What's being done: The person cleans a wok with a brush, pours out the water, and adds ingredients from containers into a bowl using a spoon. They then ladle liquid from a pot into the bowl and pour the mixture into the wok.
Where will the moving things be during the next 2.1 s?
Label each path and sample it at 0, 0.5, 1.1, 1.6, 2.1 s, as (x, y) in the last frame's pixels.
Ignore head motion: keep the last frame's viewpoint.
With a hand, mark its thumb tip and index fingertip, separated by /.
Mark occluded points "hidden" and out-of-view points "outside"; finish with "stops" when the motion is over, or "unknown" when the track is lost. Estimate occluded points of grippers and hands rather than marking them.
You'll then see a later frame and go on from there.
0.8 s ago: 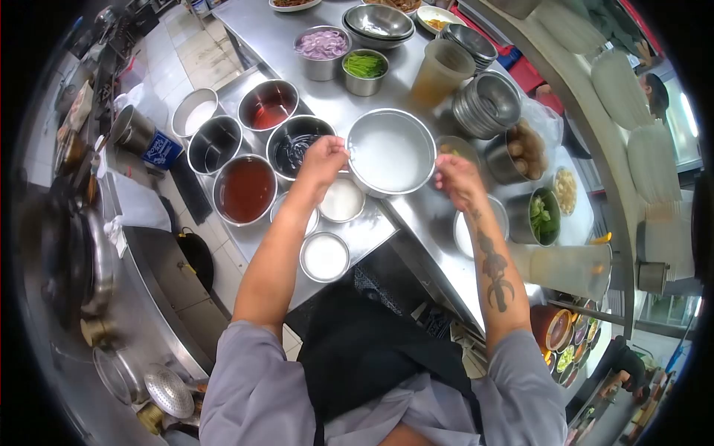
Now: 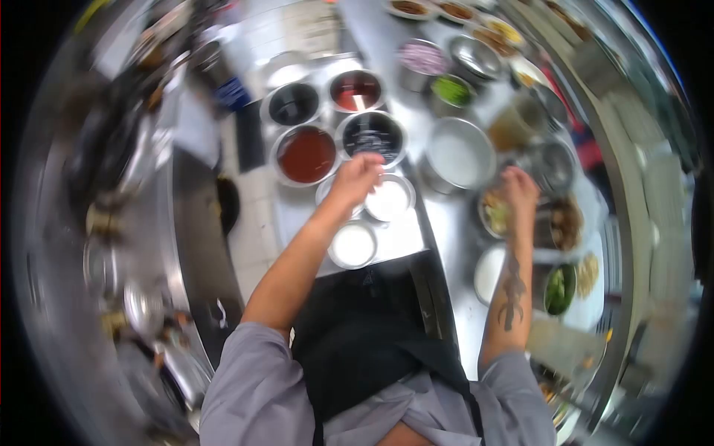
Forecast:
steel ladle with wooden handle: hidden (151, 398) (151, 397) (136, 389) (147, 427)
left hand: (381, 170)/(383, 163) (249, 393)/(246, 384) outside outside (322, 422)/(327, 421)
right hand: (509, 173)/(509, 169) (215, 271)/(206, 263) (160, 370)/(156, 364) (155, 373)/(156, 369) (146, 407)/(150, 408)

